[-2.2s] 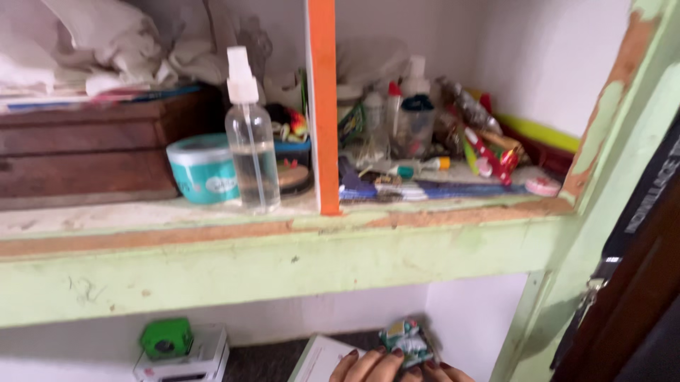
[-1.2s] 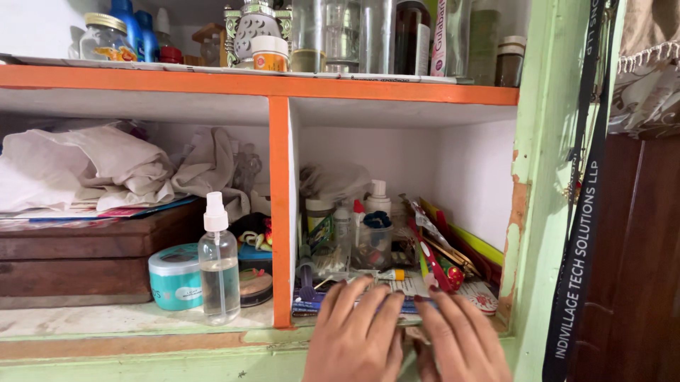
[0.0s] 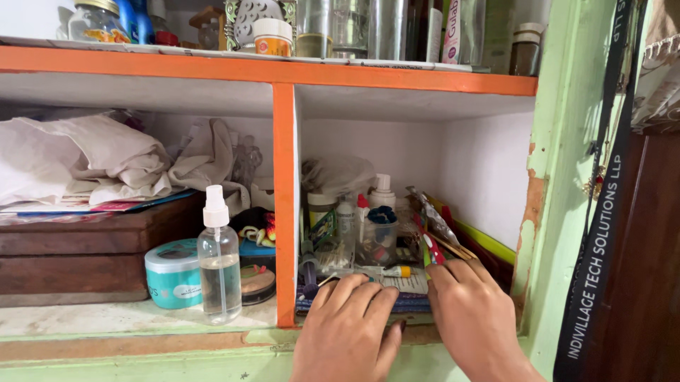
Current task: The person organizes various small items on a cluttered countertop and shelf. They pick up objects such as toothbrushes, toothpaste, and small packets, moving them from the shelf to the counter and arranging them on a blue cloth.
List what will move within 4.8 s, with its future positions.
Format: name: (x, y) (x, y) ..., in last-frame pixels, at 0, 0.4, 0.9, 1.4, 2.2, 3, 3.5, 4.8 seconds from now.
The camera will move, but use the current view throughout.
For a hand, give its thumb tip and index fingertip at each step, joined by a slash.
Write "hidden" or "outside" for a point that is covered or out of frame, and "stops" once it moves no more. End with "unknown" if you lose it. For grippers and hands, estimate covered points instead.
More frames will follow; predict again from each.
white and blue toothbrush: (429, 250) (439, 291) (446, 368) outside outside outside outside outside
left hand: (395, 330)/(389, 290) (393, 322)/(394, 295) outside outside outside outside outside outside
right hand: (435, 287)/(431, 270) (438, 322)/(435, 312) outside outside outside outside outside outside

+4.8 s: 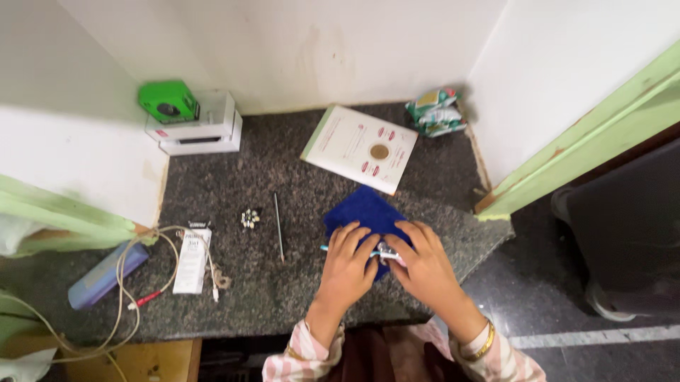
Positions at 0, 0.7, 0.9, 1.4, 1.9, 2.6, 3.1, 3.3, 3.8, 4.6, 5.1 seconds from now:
red toothbrush: hidden hidden hidden hidden hidden hidden hidden hidden outside (388, 249) (369, 265)
left hand: (374, 258)/(375, 236) (412, 221)/(422, 191) (430, 217)/(441, 181) (551, 173)/(602, 112) unknown
right hand: (391, 262)/(388, 235) (454, 222)/(459, 189) (471, 214)/(484, 178) (602, 174)/(661, 96) unknown

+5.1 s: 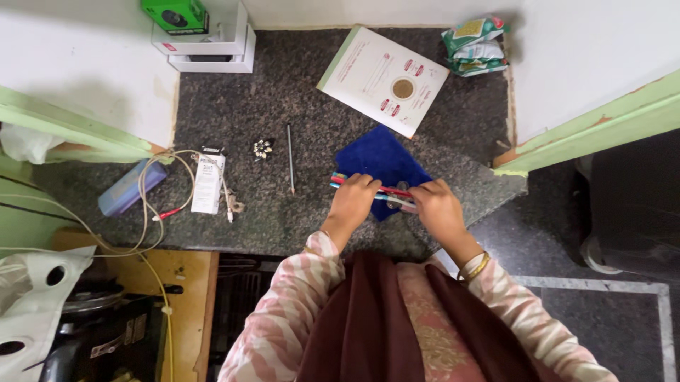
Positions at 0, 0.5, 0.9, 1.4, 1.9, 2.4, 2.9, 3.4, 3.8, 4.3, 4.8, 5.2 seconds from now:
red toothbrush: (382, 190) (390, 191) (412, 208) stops
left hand: (371, 191)/(377, 183) (385, 190)/(387, 185) (423, 190)/(429, 171) (508, 183)/(527, 152) (600, 177)/(655, 124) unknown
right hand: (415, 195)/(411, 191) (418, 199)/(415, 188) (443, 196)/(439, 176) (534, 181)/(547, 156) (635, 168)/outside unknown

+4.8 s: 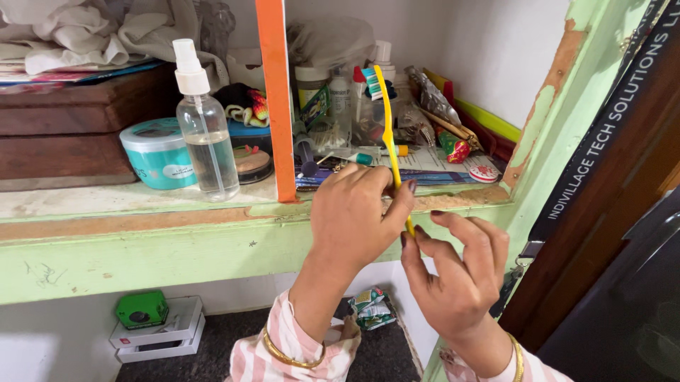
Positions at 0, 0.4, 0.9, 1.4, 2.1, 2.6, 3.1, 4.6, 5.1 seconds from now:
yellow and green toothbrush: (391, 149) (385, 151) (389, 153) (388, 151) (416, 159) (369, 283) outside outside outside
left hand: (413, 186)/(388, 196) (394, 192)/(369, 202) (392, 192)/(370, 203) (393, 184)/(372, 190) (407, 202)/(382, 210) (368, 331)/(352, 336) outside outside outside
right hand: (410, 235)/(421, 236) (465, 194)/(466, 189) (423, 165)/(421, 146) (416, 155)/(414, 132) (420, 155)/(424, 134) (433, 161)/(424, 141) outside outside outside

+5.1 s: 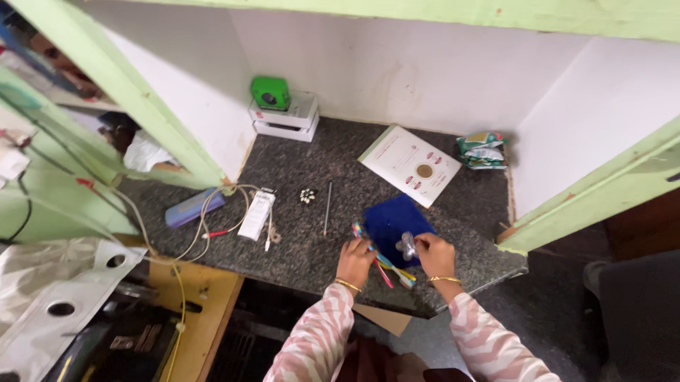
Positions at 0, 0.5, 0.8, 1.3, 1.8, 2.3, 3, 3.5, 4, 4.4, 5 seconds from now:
white and blue toothbrush: (385, 262) (373, 249) (386, 240) stops
red toothbrush: (375, 260) (351, 271) (350, 255) (387, 261) stops
yellow and green toothbrush: (390, 271) (365, 249) stops
blue cloth: (397, 226) (397, 226) (397, 226) (421, 238) (497, 247) (516, 251) (579, 240) stops
bunch of silver coins: (407, 246) (364, 264) stops
left hand: (372, 257)/(375, 251) (350, 261)/(354, 251) (356, 270)/(344, 258) (389, 271)/(386, 254) (416, 268)/(418, 256) (433, 262)/(435, 247) (517, 179)/(532, 150) (467, 173)/(483, 141) (446, 197)/(460, 175) (504, 133)/(523, 108) outside
right hand: (418, 241)/(417, 237) (381, 260)/(382, 256) (397, 271)/(398, 262) (421, 271)/(421, 251) (482, 273)/(490, 266) (480, 266)/(484, 248) (636, 160)/(650, 134) outside outside outside outside

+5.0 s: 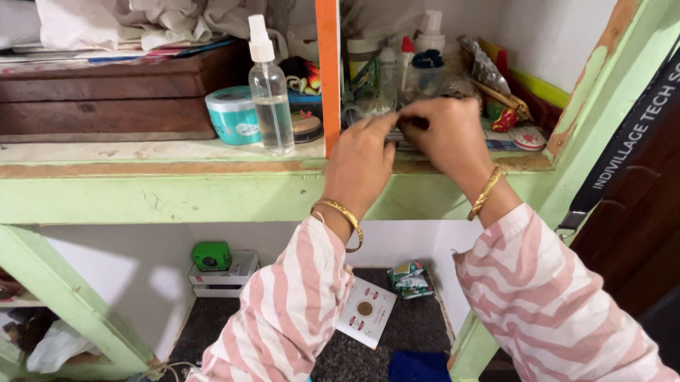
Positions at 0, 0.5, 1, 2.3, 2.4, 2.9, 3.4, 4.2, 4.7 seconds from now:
small metal trinket: (398, 124) (388, 259) (361, 378) outside outside hidden hidden hidden hidden
left hand: (389, 143)/(394, 117) (379, 264)/(383, 249) (358, 379)/(358, 373) (383, 352)/(381, 341) (390, 343)/(388, 332) (436, 265)/(442, 233) (417, 124)/(410, 82) (405, 125)/(395, 85) (406, 127)/(394, 85)
right hand: (405, 126)/(404, 113) (404, 261)/(400, 246) (367, 379)/(366, 370) (393, 355)/(391, 340) (401, 346)/(399, 332) (458, 267)/(453, 246) (480, 113)/(478, 92) (412, 89)/(451, 24) (419, 64)/(470, 2)

